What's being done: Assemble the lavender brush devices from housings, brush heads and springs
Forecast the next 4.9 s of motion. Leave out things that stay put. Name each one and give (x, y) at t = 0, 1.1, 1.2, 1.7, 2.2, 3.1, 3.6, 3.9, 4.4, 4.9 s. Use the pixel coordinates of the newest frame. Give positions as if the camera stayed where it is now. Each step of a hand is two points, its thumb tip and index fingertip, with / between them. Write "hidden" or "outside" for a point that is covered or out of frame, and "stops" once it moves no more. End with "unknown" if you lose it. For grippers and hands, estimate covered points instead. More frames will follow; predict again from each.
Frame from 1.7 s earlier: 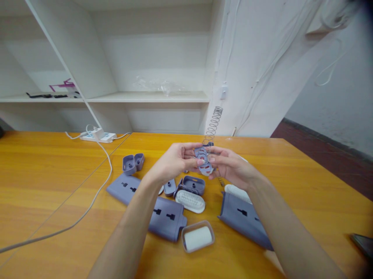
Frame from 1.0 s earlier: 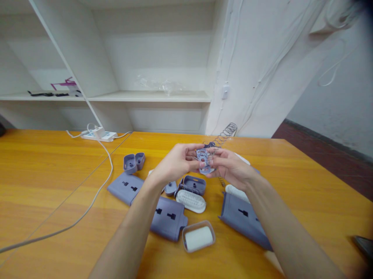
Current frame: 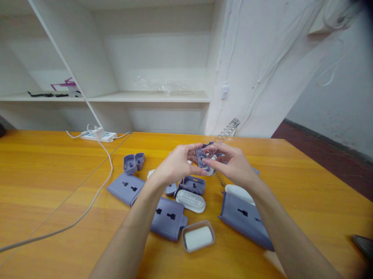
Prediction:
lavender spring plate: (203, 159) (205, 149) (205, 149) (200, 146) (200, 145) (198, 144) (189, 143) (186, 141) (173, 136) (172, 140)
long metal coil spring: (223, 136) (243, 148) (242, 148) (238, 145) (240, 146) (236, 144) (221, 141) (212, 141) (194, 130) (176, 115)
left hand: (211, 174)/(208, 147) (212, 164)/(210, 138) (212, 164)/(209, 138) (204, 159)/(204, 135) (207, 158)/(206, 134) (204, 154)/(201, 137) (198, 154)/(191, 134) (194, 152)/(189, 133) (182, 144)/(175, 128) (185, 142)/(173, 133)
right hand: (204, 160)/(202, 152) (207, 152)/(208, 147) (206, 153)/(207, 147) (216, 146)/(214, 143) (220, 146)/(218, 140) (218, 146)/(217, 141) (225, 140)/(225, 139) (234, 137)/(233, 138) (251, 132)/(252, 135) (209, 144)/(207, 141)

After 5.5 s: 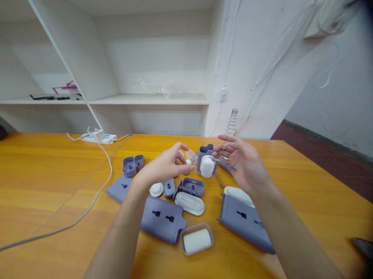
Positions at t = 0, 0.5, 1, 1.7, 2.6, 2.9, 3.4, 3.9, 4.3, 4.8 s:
lavender spring plate: (223, 164) (227, 178) (223, 191) (217, 192) hidden hidden hidden hidden (218, 192) (217, 188)
long metal coil spring: (230, 133) (226, 147) (205, 156) (206, 153) (205, 160) (205, 160) (204, 163) stops
lavender end cap: (169, 187) (169, 182) (176, 160) (196, 148) (197, 154) (196, 155) (198, 157) (201, 160) (191, 155) (199, 157)
left hand: (195, 168)/(190, 154) (163, 173)/(165, 173) (177, 149)/(171, 149) (200, 144)/(203, 147) (196, 144)/(201, 156) (194, 145)/(199, 158) (200, 148)/(201, 160) (203, 156)/(202, 163) (190, 145)/(196, 158) (201, 150)/(201, 160)
right hand: (227, 142)/(222, 137) (223, 148)/(216, 143) (200, 158)/(195, 155) (201, 156)/(197, 150) (204, 159)/(201, 159) (203, 160)/(201, 157) (203, 161)/(203, 163) (201, 162)/(200, 172) (198, 163)/(195, 153) (201, 163)/(199, 168)

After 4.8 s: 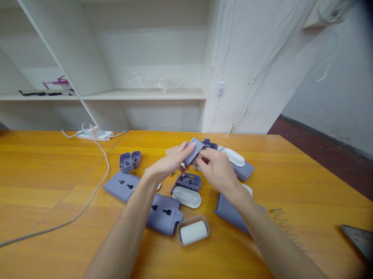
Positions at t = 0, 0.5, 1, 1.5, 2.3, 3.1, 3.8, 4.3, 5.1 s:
lavender spring plate: (212, 182) (211, 178) (211, 174) (218, 138) hidden hidden hidden hidden hidden
long metal coil spring: (198, 159) (200, 160) (215, 145) (232, 127) (215, 139) (211, 140) hidden hidden hidden
lavender end cap: (194, 151) (189, 138) (217, 134) (259, 112) (228, 123) (215, 131) (211, 135) (213, 132) (198, 140)
lavender housing with white brush head: (209, 146) (209, 146) (209, 146) (205, 157) (206, 157) (206, 158) (206, 159) (205, 158) (193, 155)
left hand: (196, 145)/(197, 155) (188, 134)/(184, 137) (188, 135)/(193, 136) (199, 161)/(204, 145) (199, 160)/(205, 145) (204, 160)/(208, 151) (208, 162)/(208, 152) (208, 169)/(205, 153) (204, 156)/(202, 145)
right hand: (197, 157)/(195, 163) (198, 150)/(199, 138) (216, 141)/(219, 133) (255, 124)/(269, 115) (227, 132)/(232, 118) (214, 139)/(216, 132) (211, 143)/(212, 135) (214, 139)/(214, 132) (205, 150)/(207, 132)

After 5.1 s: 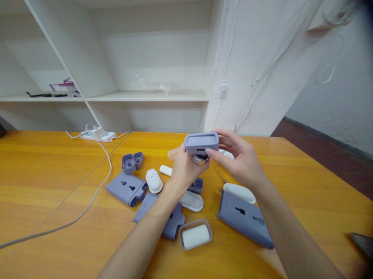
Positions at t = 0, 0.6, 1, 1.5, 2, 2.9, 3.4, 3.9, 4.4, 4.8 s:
lavender end cap: (202, 143) (219, 141) (224, 145) (217, 145) (215, 147) (217, 148) (217, 148) (217, 148) (222, 148) (220, 147)
lavender housing with white brush head: (196, 157) (194, 151) (193, 151) stops
left hand: (207, 159)/(204, 148) (200, 157)/(193, 138) (198, 159)/(202, 135) (196, 161)/(203, 136) (194, 161)/(202, 136) (195, 162)/(202, 135) (196, 162)/(203, 135) (200, 163)/(207, 137) (198, 163)/(205, 136) (197, 162)/(204, 136)
right hand: (208, 152)/(211, 135) (213, 150)/(217, 135) (213, 150)/(219, 144) (210, 146)/(212, 146) (210, 147)/(213, 146) (213, 146)/(212, 144) (214, 146)/(214, 146) (216, 145)/(216, 145) (225, 140)/(219, 148) (221, 141)/(215, 146)

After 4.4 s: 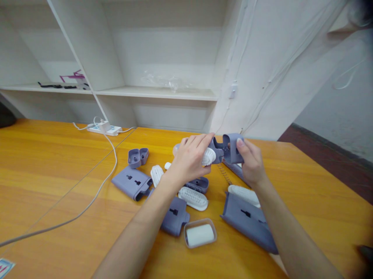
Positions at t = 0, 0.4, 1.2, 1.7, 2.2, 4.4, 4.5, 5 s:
lavender end cap: (233, 148) (230, 147) (222, 150) (219, 150) (234, 146) hidden hidden (278, 174)
lavender housing with white brush head: (202, 153) (201, 152) (201, 154) (202, 155) (211, 151) hidden hidden (263, 161)
left hand: (207, 162)/(215, 136) (206, 161)/(214, 135) (207, 164)/(216, 135) (206, 164)/(217, 137) (205, 165)/(207, 133) (202, 185)/(200, 171) (202, 185)/(200, 173) (199, 192)/(199, 178)
right hand: (237, 141)/(229, 149) (232, 141)/(225, 146) (225, 145)/(220, 144) (219, 147)/(218, 143) (226, 139)/(225, 141) unknown

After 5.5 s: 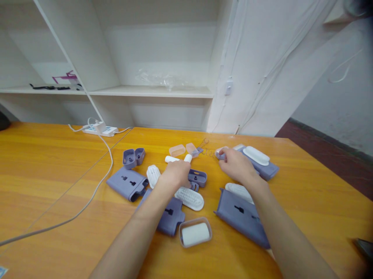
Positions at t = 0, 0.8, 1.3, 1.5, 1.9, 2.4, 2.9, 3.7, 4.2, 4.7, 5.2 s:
long metal coil spring: (213, 154) (218, 144) (220, 148) (221, 153) (222, 155) (222, 156) (223, 155) (222, 155) (232, 150) stops
lavender spring plate: (193, 186) (181, 186) (194, 152) (202, 146) (204, 147) (204, 152) (203, 152) (203, 154) (200, 154) (202, 157) (202, 159)
left hand: (188, 184)/(187, 173) (179, 185)/(179, 178) (191, 157)/(188, 153) (201, 150)/(199, 141) (206, 155)/(206, 146) (206, 150)/(201, 154) (206, 154)/(204, 147) (208, 152)/(208, 152) (203, 154)/(199, 140) (205, 154)/(207, 157) (207, 154)/(209, 157)
right hand: (224, 160)/(219, 155) (230, 154)/(223, 151) (213, 149)/(211, 149) (210, 151)/(209, 149) (213, 154)/(207, 144) (212, 156)/(205, 146) (214, 154)/(205, 146) (214, 157)/(205, 148) (214, 154)/(205, 149) stops

